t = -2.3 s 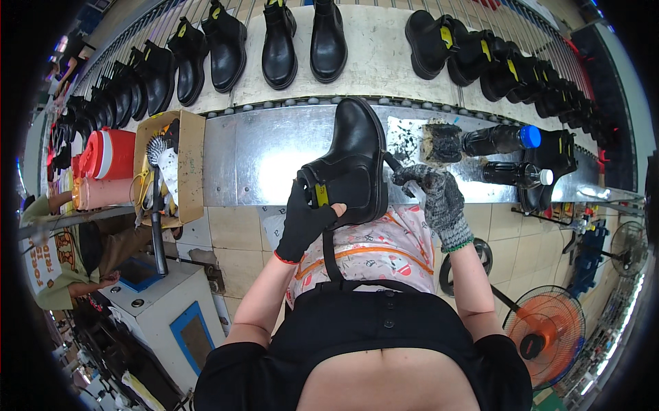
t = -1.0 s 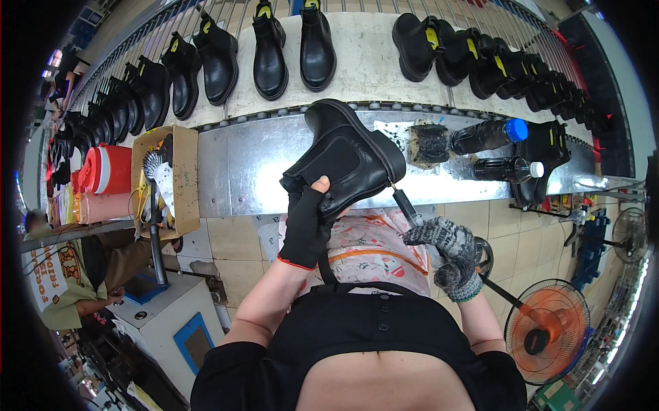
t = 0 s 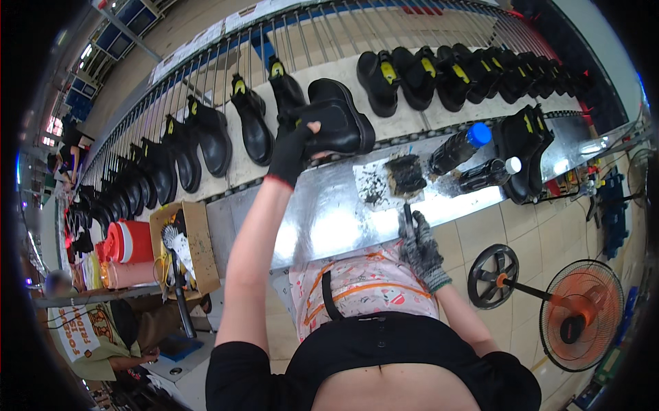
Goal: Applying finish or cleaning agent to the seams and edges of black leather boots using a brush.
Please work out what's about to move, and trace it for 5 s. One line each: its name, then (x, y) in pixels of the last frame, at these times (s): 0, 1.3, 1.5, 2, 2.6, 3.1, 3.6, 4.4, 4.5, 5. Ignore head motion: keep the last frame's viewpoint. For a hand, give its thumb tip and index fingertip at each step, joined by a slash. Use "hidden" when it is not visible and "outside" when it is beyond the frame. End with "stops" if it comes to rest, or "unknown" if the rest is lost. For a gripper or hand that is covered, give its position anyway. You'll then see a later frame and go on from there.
black leather ankle boot: (332, 121) (352, 86) stops
black leather ankle boot: (520, 154) (520, 154) (520, 154) (514, 168) (535, 202) (444, 229) (329, 212) (295, 215) (299, 216) (305, 219)
small black-handled brush: (409, 220) hidden hidden hidden hidden hidden (378, 193) (411, 218) (402, 210) (360, 201)
left hand: (317, 118)/(316, 112) (310, 222)/(307, 217) unknown
right hand: (409, 231)/(417, 207) (531, 142)/(549, 135) (524, 135)/(542, 125) (527, 156)/(548, 147) (556, 194)/(578, 198) (462, 218)/(496, 185) (362, 207)/(367, 184) (417, 239)/(415, 229) (417, 235)/(412, 223) (379, 269)/(368, 218)

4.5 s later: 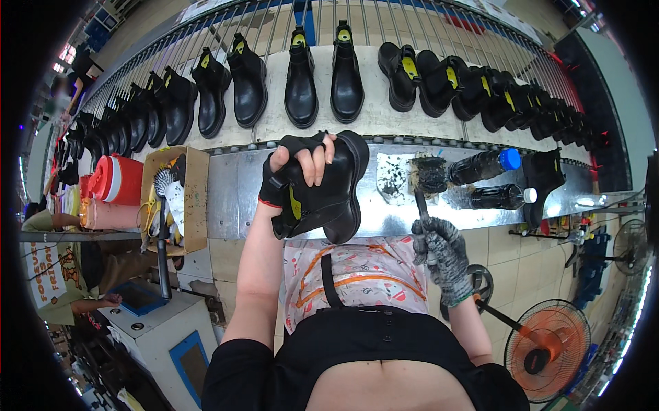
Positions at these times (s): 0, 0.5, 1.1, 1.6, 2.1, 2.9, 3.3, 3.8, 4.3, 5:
black leather ankle boot: (325, 188) (333, 193) (332, 193) (304, 183) (292, 182) (316, 167) (322, 166) (321, 180) (338, 204) (350, 207)
small black-handled brush: (422, 209) (397, 188) (392, 185) (349, 182) (337, 196) (382, 213) (396, 208) (404, 201) (401, 201) (395, 220)
left hand: (275, 146)/(305, 185) (298, 152)/(321, 196) (291, 147)/(318, 192) (236, 137)/(273, 171) (220, 144)/(254, 168) (244, 110)/(279, 121) (276, 114)/(279, 114) (290, 158)/(257, 151) (328, 220)/(288, 212) (341, 244)/(327, 214)
right hand: (431, 235)/(428, 224) (400, 260)/(401, 206) (398, 253)/(394, 203) (358, 234)/(350, 201) (361, 222)/(346, 211) (405, 213)/(383, 219) (421, 202)/(402, 210) (414, 204)/(408, 202) (411, 208)/(401, 204) (406, 234)/(397, 230)

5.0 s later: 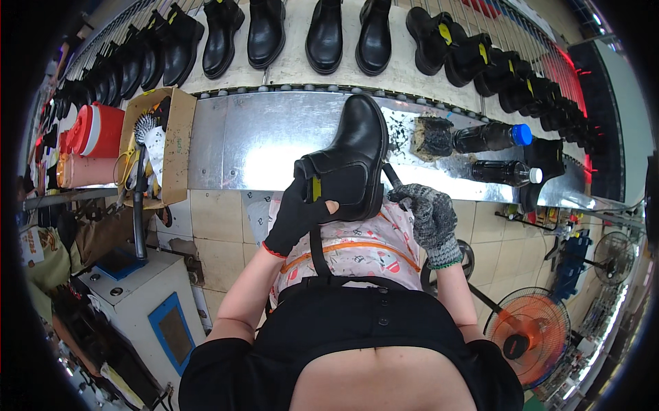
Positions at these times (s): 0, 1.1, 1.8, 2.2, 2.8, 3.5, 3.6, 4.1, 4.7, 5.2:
black leather ankle boot: (348, 162) (364, 154) (351, 135) (296, 39) outside stops
black leather ankle boot: (374, 35) (374, 35) (374, 35) (374, 35) (374, 35) (380, 44) (382, 41) (313, 83) (318, 140) (332, 145)
small black-handled brush: (396, 182) (426, 218) (452, 172) (432, 170) (422, 185) (424, 191) (424, 191) (425, 189) (432, 171) (408, 151)
left hand: (335, 202)/(322, 168) (360, 186)/(358, 171) (322, 150)/(336, 148) (282, 53)/(275, 47) outside outside/(398, 2) outside/(396, 3) (211, 49)/(286, 51) (224, 137)/(304, 146) (251, 139)/(323, 152)
right hand: (408, 199)/(398, 193) (438, 258)/(426, 241) (449, 184)/(459, 170) (413, 182)/(422, 174) (405, 187)/(413, 184) (406, 193)/(409, 189) (408, 191)/(411, 189) (413, 198)/(428, 181) (434, 195)/(432, 186) (404, 227)/(406, 177)

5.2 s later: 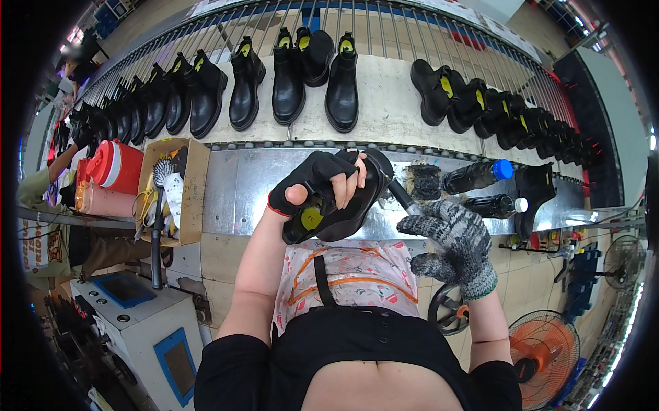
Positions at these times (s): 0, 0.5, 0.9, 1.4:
black leather ankle boot: (340, 198) (340, 198) (337, 197) (305, 180)
small black-handled brush: (406, 200) (401, 199) (396, 194) (357, 189)
left hand: (276, 197)/(333, 206) (280, 200)/(332, 204) (275, 194)/(329, 201) (219, 152)/(282, 166)
right hand: (405, 266)/(404, 223) (402, 270)/(402, 224) (399, 269)/(398, 224) (363, 247)/(359, 213)

